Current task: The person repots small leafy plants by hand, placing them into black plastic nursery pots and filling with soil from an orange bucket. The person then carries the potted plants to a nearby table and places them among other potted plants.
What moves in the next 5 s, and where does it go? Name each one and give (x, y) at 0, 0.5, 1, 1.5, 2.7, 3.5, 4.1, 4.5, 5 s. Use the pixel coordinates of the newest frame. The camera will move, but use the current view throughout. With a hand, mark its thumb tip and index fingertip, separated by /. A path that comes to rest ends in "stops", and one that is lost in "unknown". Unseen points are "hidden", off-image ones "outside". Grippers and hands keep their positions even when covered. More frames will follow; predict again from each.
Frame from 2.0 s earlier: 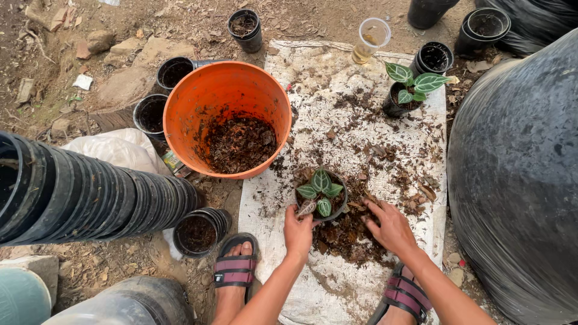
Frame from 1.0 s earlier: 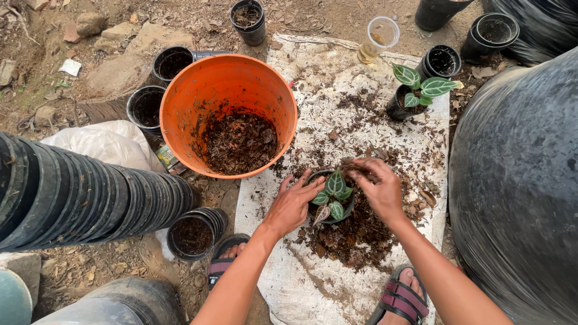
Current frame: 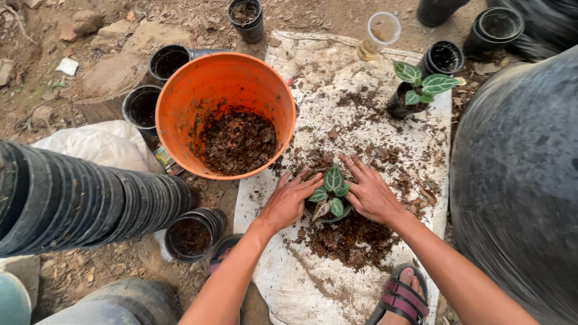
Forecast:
black pot with dark-leaved plant and one withered leaf: (330, 197) (325, 203) (327, 210) (327, 207) (323, 205) (325, 200) (324, 197) (325, 199) (333, 168)
left hand: (299, 196)/(323, 182) (305, 189)/(304, 179) (314, 224)/(307, 217) (302, 210)/(317, 189) (302, 212)/(307, 209) (290, 204)/(293, 177) (308, 206)/(292, 193) (310, 207)/(293, 186) (315, 177)/(301, 162)
right hand: (347, 192)/(335, 181) (363, 248)/(356, 222) (364, 246)/(358, 233) (357, 189)/(359, 176) (336, 197)/(324, 190) (352, 187)/(354, 172) (345, 190)/(354, 175) (350, 195)/(358, 179) (353, 186)/(356, 180)

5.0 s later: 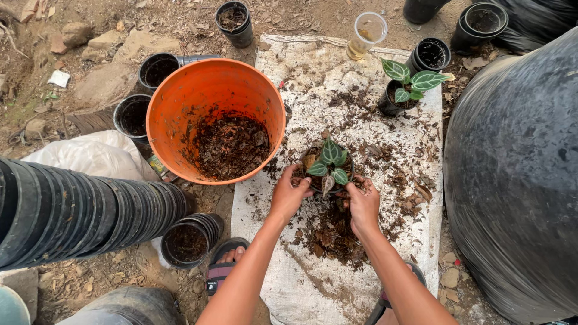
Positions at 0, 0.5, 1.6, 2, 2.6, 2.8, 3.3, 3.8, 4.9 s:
black pot with dark-leaved plant and one withered leaf: (327, 169) (323, 168) (319, 207) (321, 210) (319, 209) (319, 208) (314, 202) (315, 196) (318, 179)
left hand: (308, 179)/(295, 164) (304, 178)/(294, 161) (288, 208)/(306, 186) (290, 207)/(309, 205) (286, 202)/(302, 171) (285, 204)/(305, 173) (283, 204)/(309, 188) (276, 204)/(275, 182) (302, 192)/(306, 167)
right hand: (347, 186)/(351, 180) (337, 254)/(323, 229) (370, 203)/(371, 193) (330, 189)/(324, 175) (338, 192)/(324, 173) (329, 197)/(317, 187) (328, 191)/(313, 183) (341, 185)/(340, 178) (324, 221)/(323, 203)

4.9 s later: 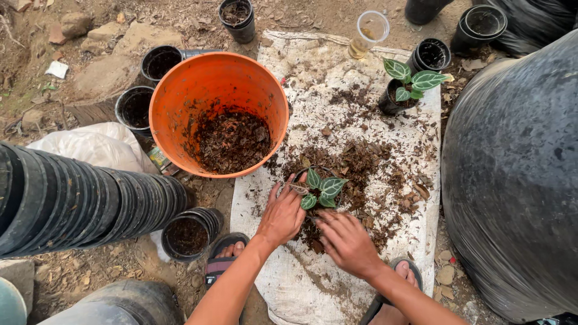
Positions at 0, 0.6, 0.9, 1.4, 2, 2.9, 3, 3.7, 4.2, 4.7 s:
black pot with dark-leaved plant and one withered leaf: (318, 192) (322, 194) (322, 190) (320, 187) (293, 189) (246, 81) (246, 80) (258, 10) stops
left hand: (300, 206)/(306, 180) (295, 197)/(318, 173) (292, 187)/(303, 159) (297, 191)/(289, 175) (272, 211)/(267, 200) (251, 100)/(238, 97) (253, 100)/(242, 100) (274, 170)/(274, 154) (43, 87)/(43, 82) outside
right hand: (323, 238)/(322, 218) (364, 192)/(363, 183) (359, 198)/(358, 192) (336, 208)/(342, 191) (384, 229)/(385, 213) (339, 265)/(343, 242) (341, 266)/(343, 243) (383, 195)/(382, 178) (258, 127)/(265, 130) outside

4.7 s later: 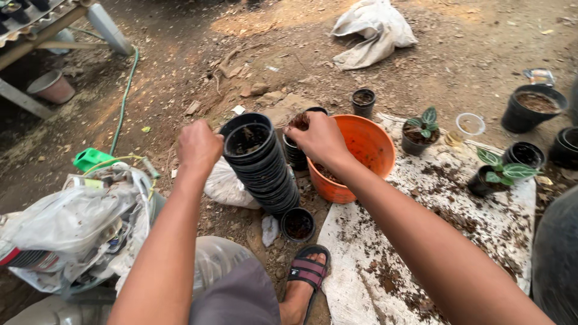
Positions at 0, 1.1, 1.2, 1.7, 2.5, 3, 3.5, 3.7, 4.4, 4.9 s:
wide black nursery pot: (247, 140) (264, 73) (288, 80) outside outside outside outside outside outside (500, 321)
left hand: (218, 136)/(208, 134) (244, 83)/(235, 78) (259, 84)/(250, 74) (392, 250)/(387, 234) outside outside (427, 322)/(422, 309) (431, 301)/(427, 291) (443, 301)/(444, 292) (438, 292)/(440, 284)
right hand: (286, 130)/(296, 128) (307, 89)/(313, 91) (329, 95)/(338, 97) (527, 278)/(510, 276) outside outside (422, 311)/(435, 272) outside/(436, 317) outside/(479, 289) (456, 313)/(444, 299)

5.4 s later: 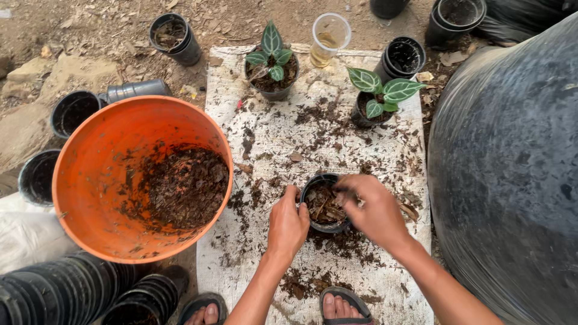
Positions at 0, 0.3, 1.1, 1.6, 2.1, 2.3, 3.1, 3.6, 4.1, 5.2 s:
green plant with large white-veined leaves: (380, 94) (382, 99) (365, 162) (353, 159) (393, 175) (402, 173) hidden hidden (383, 199) (429, 168)
small black nursery pot: (369, 112) (371, 119) (340, 189) (329, 177) (343, 175) (361, 179) (375, 200) (382, 201) (310, 157) outside
wide black nursery pot: (326, 204) (328, 212) (338, 226) stops
left hand: (301, 204)/(300, 198) (304, 210)/(292, 196) (311, 172)/(327, 168) (300, 168)/(316, 157) (327, 175)/(319, 152) (369, 211)/(329, 148) (381, 248)/(366, 164) (384, 249)/(376, 163) (265, 151)/(296, 132) outside/(204, 307)
right hand: (344, 194)/(346, 182) (383, 131)/(377, 143) (383, 171)/(376, 192) (344, 225)/(359, 185) (343, 190)/(356, 147) (395, 162)/(363, 141) (389, 177)/(366, 172) (396, 182)/(367, 174) (397, 192)/(371, 173) (449, 146)/(415, 140)

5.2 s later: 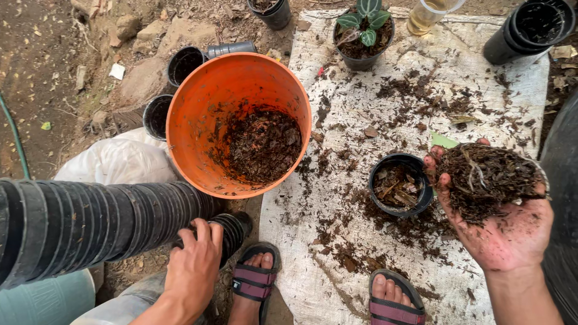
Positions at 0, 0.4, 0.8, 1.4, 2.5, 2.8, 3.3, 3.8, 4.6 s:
green plant with large white-veined leaves: (483, 177) (438, 165) (428, 171) (376, 164) (331, 166) (333, 167) (333, 161) (335, 162) (330, 154)
small black nursery pot: (194, 242) (132, 191) stops
wide black nursery pot: (400, 185) (400, 185) (360, 167) (352, 157) (333, 156) (333, 157) (332, 157) (333, 160) (329, 155)
left hand: (202, 256)/(204, 227) (260, 257)/(244, 237) (348, 179)/(332, 143) (340, 171)/(345, 138) (312, 174)/(333, 154) (311, 175)/(330, 156) (314, 165)/(329, 145) (307, 175)/(308, 168) (308, 155)/(307, 136)
right hand: (523, 163)/(482, 142) (477, 147)/(439, 130) (463, 160)/(436, 142) (341, 176)/(352, 146) (338, 199)/(340, 174) (334, 196)/(338, 173) (379, 183)/(380, 179) (365, 176)/(369, 172) (354, 187)/(358, 180)

